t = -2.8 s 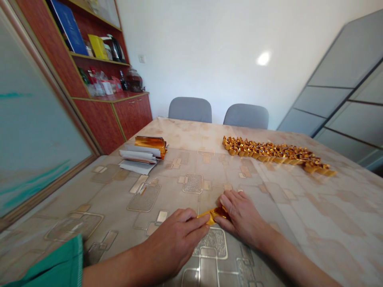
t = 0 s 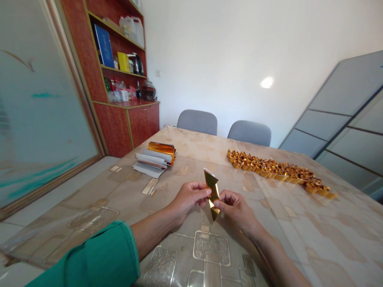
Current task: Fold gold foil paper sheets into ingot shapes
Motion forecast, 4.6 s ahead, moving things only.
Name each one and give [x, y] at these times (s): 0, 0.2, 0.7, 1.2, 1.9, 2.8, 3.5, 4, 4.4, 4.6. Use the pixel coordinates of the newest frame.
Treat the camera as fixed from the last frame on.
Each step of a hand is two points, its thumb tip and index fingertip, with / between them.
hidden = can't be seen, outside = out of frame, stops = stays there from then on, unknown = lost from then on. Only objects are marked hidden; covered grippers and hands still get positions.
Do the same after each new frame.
folded gold foil paper sheet: [213, 194] [210, 191] [212, 194] [214, 197] [213, 188] [213, 189] [214, 191] [210, 186] stops
left hand: [215, 191]/[209, 192] [209, 186]/[206, 187] [213, 191]/[206, 191] [217, 194]/[208, 194] [218, 195]/[212, 192] [218, 195]/[216, 197] [219, 198]/[214, 201] [214, 191]/[211, 191] [213, 189]/[210, 188] [215, 190]/[213, 188]
right hand: [214, 201]/[220, 207] [221, 194]/[216, 188] [219, 207]/[212, 201] [220, 210]/[216, 206] [221, 193]/[223, 202] [214, 197]/[219, 204] [212, 202]/[218, 205] [223, 190]/[222, 197] [218, 195]/[220, 193] [220, 195]/[221, 190]

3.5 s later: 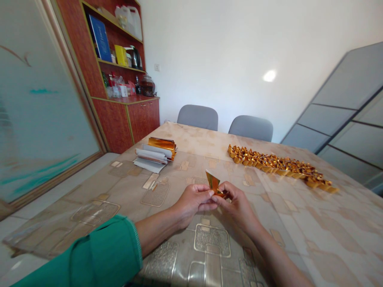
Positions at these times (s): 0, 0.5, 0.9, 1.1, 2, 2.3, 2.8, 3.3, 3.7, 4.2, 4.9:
folded gold foil paper sheet: [215, 186] [211, 180] [211, 179] [212, 179] [212, 180] [214, 180] [215, 181] [213, 181] stops
left hand: [219, 192]/[214, 195] [215, 185]/[212, 186] [213, 183]/[211, 182] [215, 185]/[214, 182] [215, 184]/[211, 183] [216, 187]/[212, 182] [217, 189]/[211, 189] [218, 190]/[211, 188] [217, 189]/[209, 187] [216, 187]/[211, 184] [216, 186]/[212, 183]
right hand: [212, 196]/[218, 199] [223, 184]/[223, 191] [219, 189]/[220, 188] [221, 189]/[222, 184] [218, 196]/[217, 199] [218, 190]/[223, 196] [217, 192]/[220, 197] [217, 188]/[220, 195] [216, 191]/[219, 190] [221, 191]/[222, 189] [220, 190]/[222, 194]

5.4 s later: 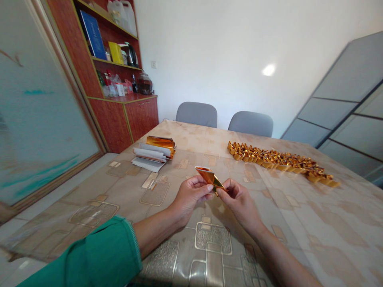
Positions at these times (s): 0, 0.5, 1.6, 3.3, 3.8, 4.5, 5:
folded gold foil paper sheet: [211, 179] [213, 179] [215, 178] [212, 188] [215, 193] [216, 182] [216, 182]
left hand: [217, 186]/[211, 183] [215, 182]/[210, 185] [211, 181]/[209, 181] [210, 179]/[205, 181] [214, 184]/[207, 186] [218, 186]/[212, 187] [219, 188]/[213, 190]
right hand: [217, 188]/[222, 195] [218, 187]/[223, 196] [219, 186]/[224, 197] [223, 187]/[220, 177] [219, 203]/[212, 195] [221, 184]/[224, 191] [220, 187]/[224, 196]

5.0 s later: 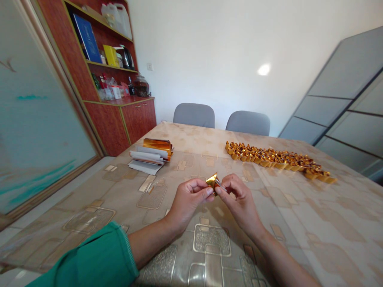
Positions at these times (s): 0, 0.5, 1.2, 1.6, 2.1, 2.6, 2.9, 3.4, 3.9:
folded gold foil paper sheet: [214, 183] [214, 183] [215, 187] [211, 181] [211, 181] [211, 182] [212, 184] [216, 201] [216, 190]
left hand: [216, 189]/[210, 191] [219, 192]/[212, 193] [217, 191]/[212, 192] [212, 185]/[206, 185] [211, 184]/[206, 185] [211, 185]/[206, 184] [214, 188]/[208, 185] [220, 200]/[213, 199] [217, 193]/[209, 190]
right hand: [217, 188]/[221, 197] [217, 189]/[220, 197] [216, 190]/[221, 196] [216, 188]/[219, 191] [218, 187]/[220, 186] [218, 187]/[220, 187] [216, 191]/[220, 185] [219, 193]/[223, 195] [218, 193]/[221, 189]

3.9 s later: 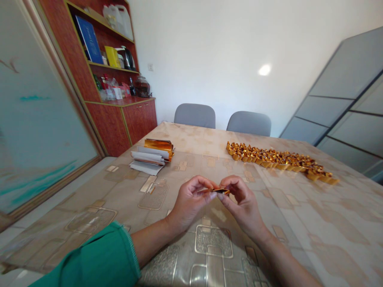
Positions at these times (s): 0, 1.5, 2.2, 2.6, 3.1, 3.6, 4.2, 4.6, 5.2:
folded gold foil paper sheet: [218, 191] [211, 182] stops
left hand: [219, 193]/[211, 191] [208, 179]/[205, 181] [209, 179]/[202, 182] [210, 181]/[203, 182] [213, 185]/[207, 187] [216, 189]/[211, 192] [217, 191]/[213, 191] [217, 189]/[212, 191] [216, 187]/[209, 190]
right hand: [220, 193]/[223, 189] [218, 192]/[217, 193] [219, 195]/[218, 194] [218, 196]/[215, 195] [218, 191]/[220, 198] [216, 191]/[217, 200] [217, 188]/[220, 199] [216, 190]/[218, 200] [215, 190]/[220, 192]

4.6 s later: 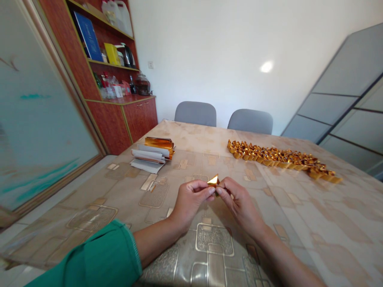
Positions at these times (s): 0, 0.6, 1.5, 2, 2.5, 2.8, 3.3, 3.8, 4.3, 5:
left hand: [218, 188]/[213, 190] [217, 186]/[209, 188] [213, 181]/[208, 183] [215, 184]/[209, 184] [213, 182]/[209, 183] [211, 180]/[208, 180] [208, 181]/[203, 179] [209, 179]/[213, 181] [211, 181]/[207, 182] [210, 179]/[208, 180]
right hand: [217, 188]/[219, 199] [216, 189]/[221, 191] [219, 186]/[220, 191] [221, 185]/[222, 192] [219, 186]/[221, 190] [220, 185]/[220, 192] [220, 188]/[221, 187] [223, 184]/[224, 188] [222, 189]/[217, 186] [223, 191]/[221, 178]

